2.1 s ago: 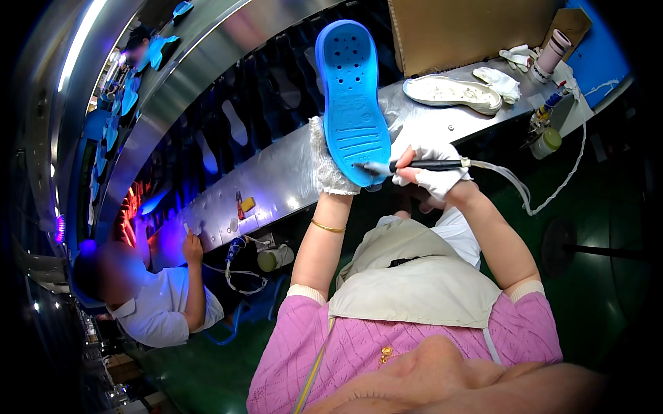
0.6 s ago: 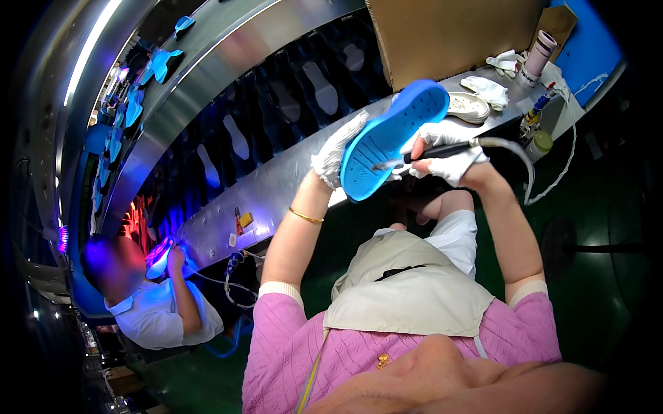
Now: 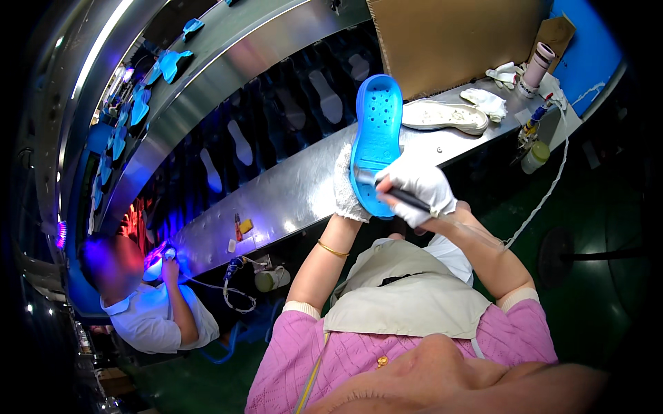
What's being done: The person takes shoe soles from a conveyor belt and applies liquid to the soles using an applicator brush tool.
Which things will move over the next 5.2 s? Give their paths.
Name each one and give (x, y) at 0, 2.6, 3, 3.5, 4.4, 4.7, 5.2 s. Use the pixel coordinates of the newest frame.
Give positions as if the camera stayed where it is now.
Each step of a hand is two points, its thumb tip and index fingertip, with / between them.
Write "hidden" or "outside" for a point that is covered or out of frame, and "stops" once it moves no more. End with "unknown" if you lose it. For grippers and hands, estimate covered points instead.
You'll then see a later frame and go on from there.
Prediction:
black applicator brush with hose: (396, 193) (426, 171) (431, 173) (414, 191) (388, 216) (408, 220) (390, 231)
blue shoe sole: hidden (131, 105) (239, 186) (358, 234) (361, 214) (371, 224) (337, 177)
left hand: (341, 148)/(377, 140) (178, 77)/(164, 75) (135, 156)/(167, 169) (311, 199)/(376, 193) (308, 185)/(359, 169) (326, 204)/(376, 195) (297, 183)/(350, 153)
right hand: (388, 196)/(387, 186) (417, 179)/(419, 168) (418, 177)/(421, 166) (404, 194)/(408, 182) (378, 223)/(380, 214) (394, 229)/(400, 221) (384, 235)/(385, 227)

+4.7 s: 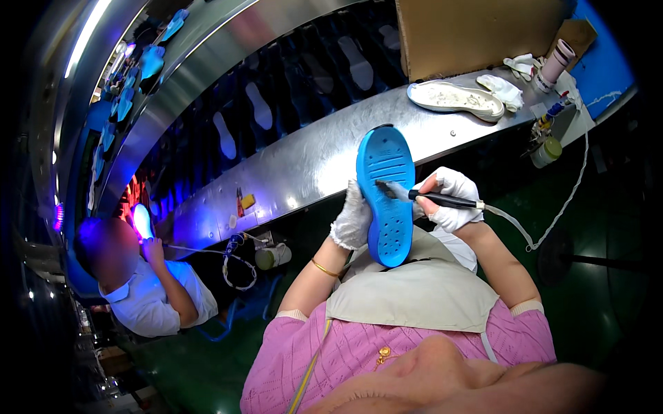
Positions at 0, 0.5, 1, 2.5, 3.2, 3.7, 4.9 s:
black applicator brush with hose: (428, 197) (410, 207) (419, 174) (425, 153) (439, 137) (418, 168) (412, 185)
blue shoe sole: (388, 199) (355, 148) (326, 122) (381, 124) (324, 127) (393, 168) (363, 120)
left hand: (343, 174)/(394, 169) (313, 152)/(370, 125) (284, 147)/(346, 97) (373, 90)/(389, 108) (282, 105)/(333, 94) (360, 145)/(395, 138) (316, 146)/(367, 122)
right hand: (413, 205)/(420, 197) (403, 211)/(405, 202) (412, 180)/(413, 175) (416, 166)/(411, 160) (426, 150)/(430, 139) (407, 160)/(410, 152) (401, 187)/(404, 184)

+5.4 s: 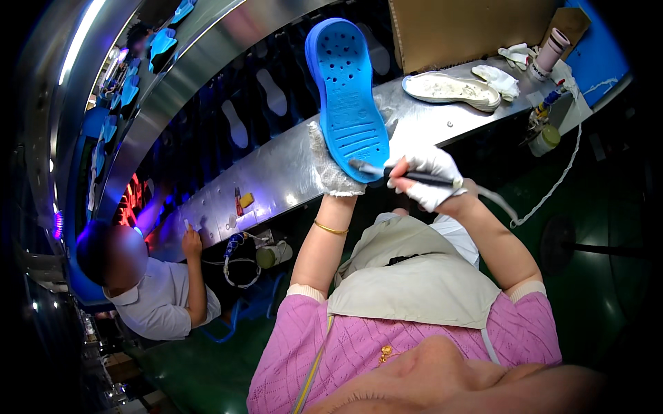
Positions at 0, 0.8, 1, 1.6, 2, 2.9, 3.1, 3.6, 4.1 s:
black applicator brush with hose: (406, 175) (409, 169) (412, 167) (437, 148) (465, 103) (424, 93) (411, 128) (410, 140) (452, 102)
blue shoe sole: (348, 101) (377, 99) (389, 113) (401, 130) (395, 135) (374, 166) (361, 156) (359, 148) (347, 153)
left hand: (306, 129)/(347, 102) (330, 95)/(375, 97) (354, 95)/(385, 106) (374, 108)/(391, 120) (358, 122)/(407, 134) (339, 157)/(394, 170) (327, 153)/(381, 155) (316, 151)/(369, 145) (308, 151)/(369, 152)
right hand: (396, 182)/(396, 177) (397, 179)/(396, 171) (400, 183)/(398, 175) (420, 168)/(419, 158) (446, 105)/(450, 101) (440, 106)/(437, 88) (423, 138)/(420, 122) (400, 141)/(402, 134) (456, 116)/(455, 98)

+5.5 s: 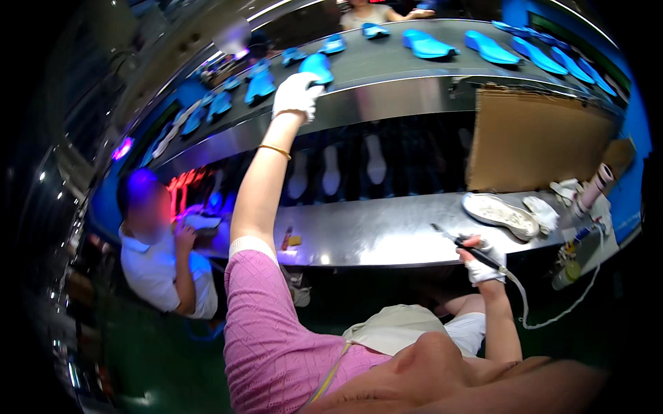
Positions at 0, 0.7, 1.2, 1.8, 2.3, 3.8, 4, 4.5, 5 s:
black applicator brush with hose: (468, 249) (497, 264) (467, 251) (447, 284) (459, 297) (456, 277) (464, 265) (475, 259) (480, 257)
blue shoe sole: (315, 70) (399, 289) (430, 279) (426, 279) (432, 289) (451, 232) (447, 237) (440, 224) (427, 251)
left hand: (320, 87)/(315, 81) (387, 212)/(414, 232) (399, 243)/(439, 243) (394, 237)/(437, 242) (411, 260)/(441, 271) (451, 207)/(458, 221) (458, 210)/(456, 217) (443, 197)/(448, 210) (414, 221)/(441, 230)
right hand: (459, 253)/(466, 247) (485, 262)/(493, 255) (453, 252)/(461, 246) (434, 288)/(439, 278) (450, 298)/(456, 295) (444, 288)/(446, 281) (447, 277)/(447, 273) (461, 269)/(461, 264) (469, 255)/(475, 251)

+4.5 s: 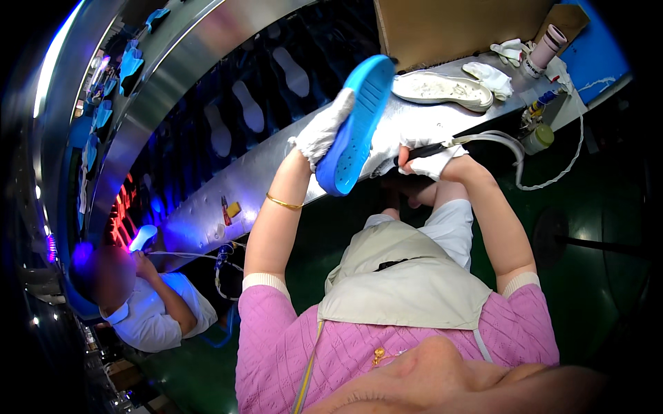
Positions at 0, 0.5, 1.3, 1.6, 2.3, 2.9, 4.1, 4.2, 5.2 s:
black applicator brush with hose: (416, 153) (423, 152) (406, 186) (411, 182) (391, 208) (399, 194) (422, 171) (424, 171) (384, 205)
blue shoe sole: (356, 124) (354, 162) (363, 162) (352, 157) (337, 117) (341, 106) (392, 145) (392, 147) (360, 133)
left hand: (348, 92)/(362, 103) (322, 133)/(362, 130) (318, 140)/(362, 126) (300, 142)/(350, 122) (291, 154)/(341, 120) (292, 127)/(342, 106) (375, 118)/(390, 131) (375, 118)/(390, 131) (319, 139)/(359, 127)
right hand: (403, 170)/(401, 164) (408, 154)/(413, 146) (393, 196)/(393, 184) (396, 189)/(396, 182) (383, 207)/(384, 201) (388, 207)/(386, 200) (412, 192)/(408, 185) (416, 194)/(410, 186) (372, 209)/(377, 203)

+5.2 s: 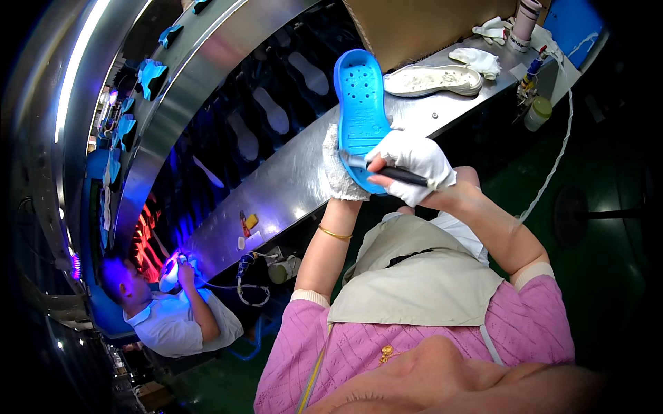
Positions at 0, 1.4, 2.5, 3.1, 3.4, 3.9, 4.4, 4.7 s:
black applicator brush with hose: (388, 171) (433, 122) (414, 159) (417, 157) (383, 167) (373, 168) (364, 220) (397, 206)
blue shoe sole: (363, 119) (279, 75) hidden hidden hidden hidden hidden hidden
blue shoe sole: hidden hidden (135, 90) (331, 227) (339, 218) (356, 192) (340, 200) (358, 198)
left hand: (328, 129)/(361, 114) (222, 83)/(298, 57) (104, 132)/(102, 128) (275, 183)/(331, 160) (275, 200)/(338, 167) (294, 180)/(337, 149) (287, 181)/(343, 154) (320, 191)/(363, 176)
right hand: (378, 177)/(381, 169) (425, 135)/(427, 126) (409, 169)/(407, 158) (409, 160)/(415, 148) (371, 171)/(377, 161) (357, 172)/(359, 161) (357, 225)/(356, 217) (386, 216)/(390, 205)

